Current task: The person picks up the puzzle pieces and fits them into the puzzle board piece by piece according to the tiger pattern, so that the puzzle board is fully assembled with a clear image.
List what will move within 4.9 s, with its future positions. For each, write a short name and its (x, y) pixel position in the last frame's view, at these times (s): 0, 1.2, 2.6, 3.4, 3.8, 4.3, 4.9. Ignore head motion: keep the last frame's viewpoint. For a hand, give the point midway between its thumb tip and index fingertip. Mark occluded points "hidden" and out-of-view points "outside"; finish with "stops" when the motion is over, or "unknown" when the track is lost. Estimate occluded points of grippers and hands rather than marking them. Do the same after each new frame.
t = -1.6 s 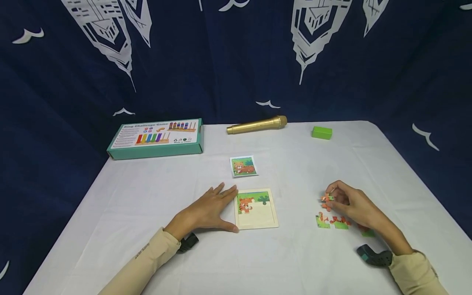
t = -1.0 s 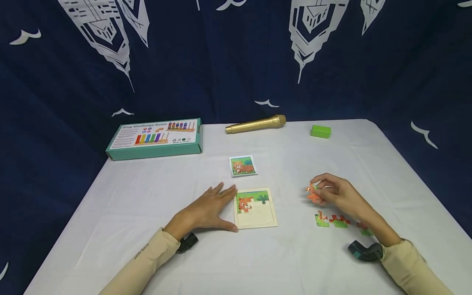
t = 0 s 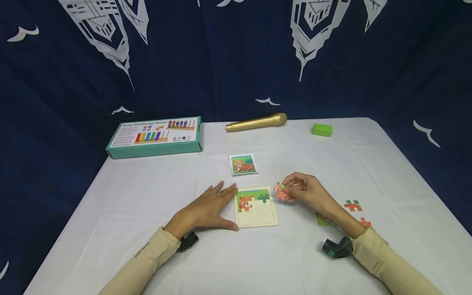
orange tiger cheek puzzle piece: (282, 192) (262, 197) (255, 205) stops
right hand: (288, 188) (271, 195) (263, 201) (262, 203) (260, 204) (265, 206) (266, 206)

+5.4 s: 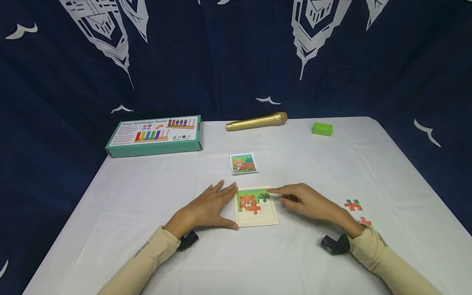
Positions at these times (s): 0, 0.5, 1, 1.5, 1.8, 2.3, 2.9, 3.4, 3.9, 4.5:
orange and dark green puzzle piece: (353, 205) (353, 205) (353, 205) (353, 205) (353, 204) (352, 203) (341, 190) (311, 182) (279, 189) (266, 203)
right hand: (279, 197) (336, 183) (358, 197) (357, 203) (356, 204) (354, 203) (344, 189) (316, 184) (288, 189) (274, 201)

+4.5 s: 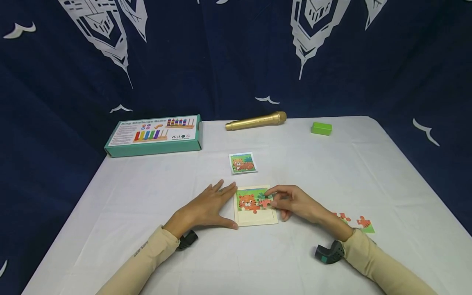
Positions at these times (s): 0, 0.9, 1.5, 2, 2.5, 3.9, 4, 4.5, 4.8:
right hand: (273, 200) (270, 202) (271, 202) (274, 203) (272, 206) (273, 208) (273, 207) (290, 201) (315, 198)

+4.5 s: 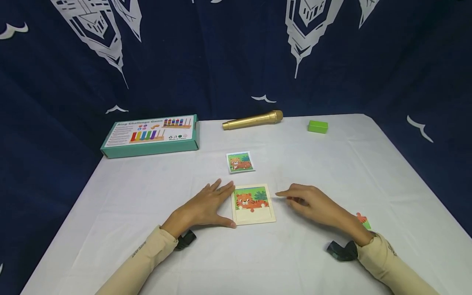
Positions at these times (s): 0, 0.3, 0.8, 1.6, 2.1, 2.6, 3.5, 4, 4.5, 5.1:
green corner puzzle piece with tiger paw: (319, 212) (319, 212) (319, 212) (319, 214) (316, 200) (291, 193) (255, 197) (247, 202) (243, 211) (242, 214)
right hand: (287, 199) (311, 195) (327, 206) (327, 216) (323, 203) (298, 196) (264, 198) (256, 203) (252, 211) (250, 215)

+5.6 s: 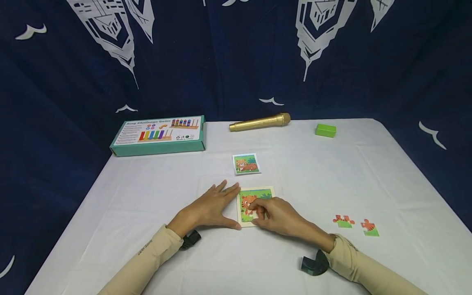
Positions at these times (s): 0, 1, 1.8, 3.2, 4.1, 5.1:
orange and light green edge puzzle piece: (344, 221) (344, 221) (344, 221) (344, 221) (344, 221) (339, 209)
right hand: (257, 217) (256, 217) (260, 215) (333, 208) (351, 222) (348, 210)

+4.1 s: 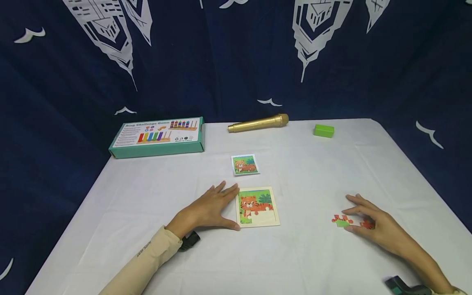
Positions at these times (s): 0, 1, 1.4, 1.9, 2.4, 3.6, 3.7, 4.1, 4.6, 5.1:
orange and light green edge puzzle piece: (342, 220) (337, 209) (321, 202) (296, 205) (279, 202) (261, 213) (258, 214) stops
right hand: (350, 222) (346, 210) (329, 202) (305, 204) (292, 201) (273, 210) (271, 211) (269, 215) stops

